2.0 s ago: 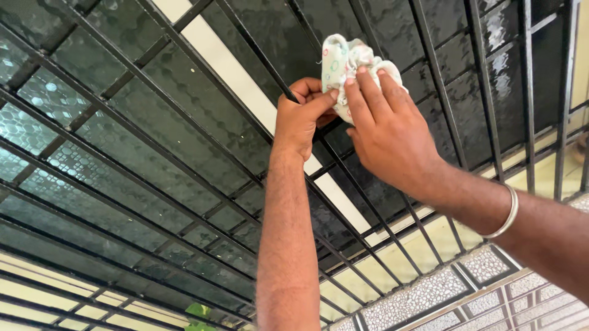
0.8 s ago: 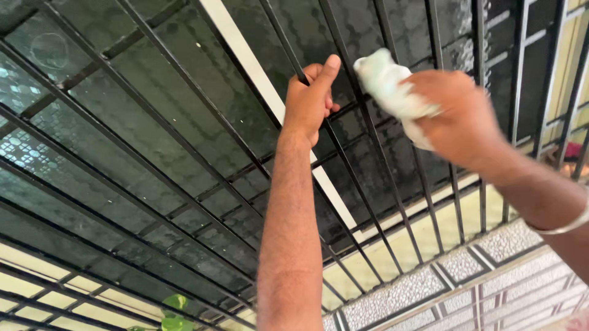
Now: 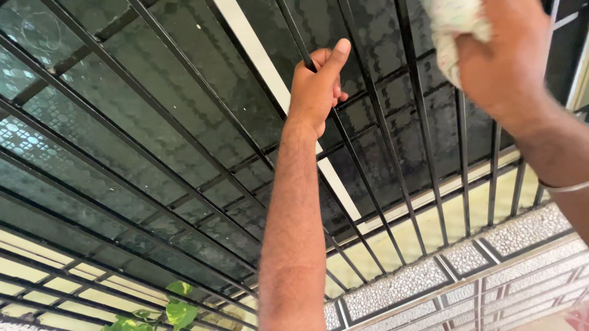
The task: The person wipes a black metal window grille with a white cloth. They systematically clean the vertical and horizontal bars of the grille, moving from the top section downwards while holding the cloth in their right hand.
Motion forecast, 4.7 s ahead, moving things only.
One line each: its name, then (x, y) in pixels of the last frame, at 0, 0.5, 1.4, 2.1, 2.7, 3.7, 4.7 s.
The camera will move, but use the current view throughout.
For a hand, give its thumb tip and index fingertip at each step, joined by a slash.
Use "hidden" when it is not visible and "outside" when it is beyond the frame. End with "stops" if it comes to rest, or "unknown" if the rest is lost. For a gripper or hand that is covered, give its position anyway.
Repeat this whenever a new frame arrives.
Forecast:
white patterned cloth: (456, 28) (446, 74) (403, 70) (442, 69) (388, 106) (392, 90) (380, 108)
left hand: (344, 45)/(333, 79) (345, 43)/(334, 78) (350, 38)/(334, 76) (350, 45)/(337, 80) (340, 48)/(329, 83) (333, 47)/(319, 82) (334, 52)/(320, 88)
right hand: (451, 51)/(446, 19) (460, 106)/(448, 70) (422, 100)/(402, 82) (446, 109)/(442, 86) (393, 137)/(381, 111) (405, 129)/(395, 100) (384, 130)/(383, 110)

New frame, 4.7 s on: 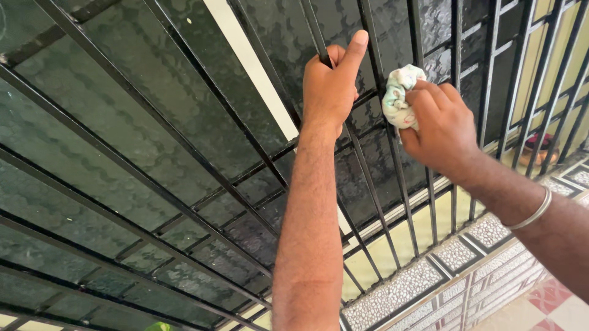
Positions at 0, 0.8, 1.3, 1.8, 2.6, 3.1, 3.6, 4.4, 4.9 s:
white patterned cloth: (402, 97) (411, 106) (431, 65) (420, 97) (410, 93) (400, 74) (404, 108) (449, 72) (440, 98)
left hand: (361, 35)/(342, 77) (361, 35)/(346, 77) (342, 42)/(328, 83) (408, 61)/(369, 13) (366, 26)/(349, 63) (357, 30)/(335, 69) (350, 41)/(326, 74) (342, 52)/(318, 84) (346, 48)/(323, 80)
right hand: (407, 120)/(408, 97) (411, 133)/(414, 110) (429, 94)/(439, 64) (417, 128)/(418, 96) (408, 116)/(413, 82) (411, 98)/(410, 61) (413, 130)/(409, 96) (458, 96)/(458, 63) (443, 112)/(445, 86)

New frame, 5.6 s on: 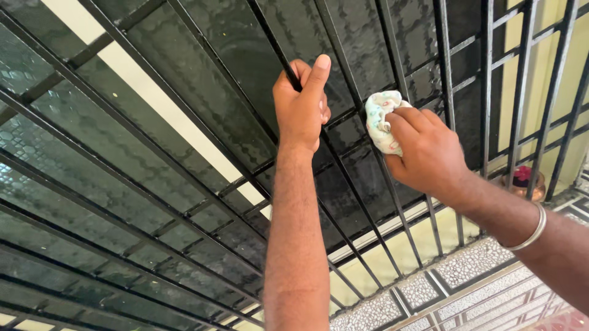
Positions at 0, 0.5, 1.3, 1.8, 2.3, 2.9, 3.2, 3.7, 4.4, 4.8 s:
white patterned cloth: (386, 120) (381, 126) (363, 138) (416, 103) (424, 105) (452, 62) (453, 80) (441, 91) (439, 91) (444, 92)
left hand: (323, 59)/(304, 90) (323, 61)/(307, 93) (302, 70)/(299, 98) (293, 70)/(287, 99) (298, 71)/(288, 99) (300, 72)/(285, 102) (297, 73)/(283, 101) (297, 75)/(282, 100) (296, 77)/(281, 100) (294, 79)/(279, 100)
right hand: (393, 147)/(387, 117) (384, 152)/(378, 127) (374, 166)/(374, 138) (414, 134)/(415, 104) (407, 115)/(418, 89) (443, 90)/(450, 69) (447, 101)/(456, 71) (441, 108)/(450, 87) (437, 109)/(443, 78) (440, 113)/(448, 80)

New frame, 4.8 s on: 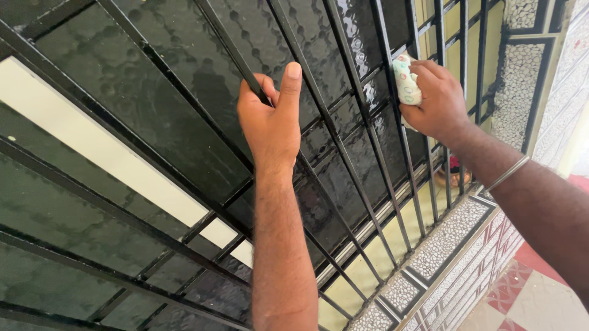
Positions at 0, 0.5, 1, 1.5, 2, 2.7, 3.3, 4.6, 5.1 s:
white patterned cloth: (407, 85) (406, 78) (408, 83) (405, 88) (406, 90) (390, 64) (408, 41) (413, 66) (425, 29)
left hand: (294, 68)/(274, 96) (337, 80)/(242, 57) (359, 81)/(353, 51) (347, 80)/(345, 87) (338, 98)/(339, 104) (325, 101)/(327, 108) stops
right hand: (406, 103)/(408, 74) (406, 96)/(408, 67) (408, 101)/(409, 74) (406, 109)/(406, 79) (406, 99)/(407, 73) (395, 94)/(390, 62) (408, 77)/(408, 50) (415, 95)/(412, 67) (431, 63)/(430, 37)

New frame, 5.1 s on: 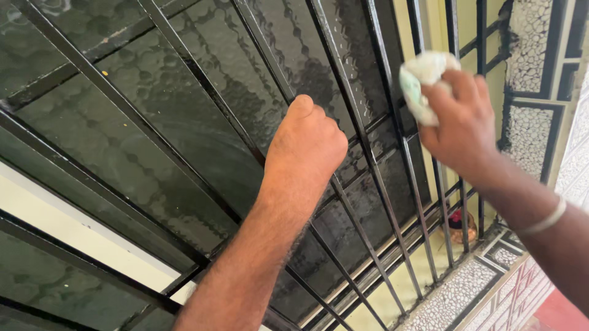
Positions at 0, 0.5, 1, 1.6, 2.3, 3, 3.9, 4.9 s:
white patterned cloth: (426, 83) (425, 83) (430, 122) (451, 103) (485, 79) (481, 119) outside outside
left hand: (313, 152)/(318, 157) (319, 153)/(320, 159) (316, 150)/(318, 155) (323, 151)/(324, 156) (321, 149)/(324, 154) (324, 158)/(328, 160) (360, 190)/(336, 174) (347, 30)/outside
right hand: (432, 118)/(432, 92) (432, 108)/(430, 80) (436, 143)/(435, 118) (449, 123)/(454, 99) (498, 85)/(507, 67) (471, 144)/(483, 120) outside outside

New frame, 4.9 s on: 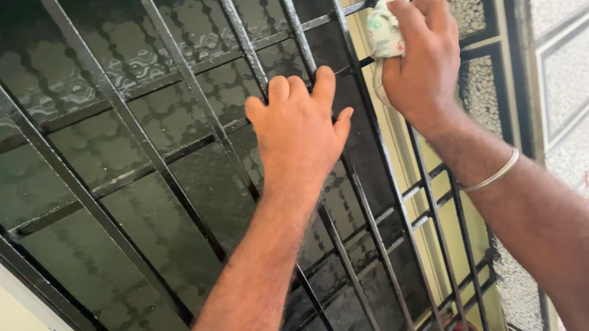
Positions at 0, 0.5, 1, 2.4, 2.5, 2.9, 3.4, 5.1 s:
white patterned cloth: (385, 37) (403, 94) (419, 8) (406, 33) (398, 23) outside hidden hidden
left hand: (347, 111)/(320, 66) (319, 87)/(315, 64) (321, 90)/(313, 66) (312, 91)/(308, 68) (313, 89)/(310, 68) (313, 89)/(309, 70) (312, 89)/(308, 68) (313, 105)/(305, 81)
right hand: (404, 54)/(393, 16) (410, 111)/(404, 79) (418, 42)/(421, 5) outside outside (374, 13)/outside unknown

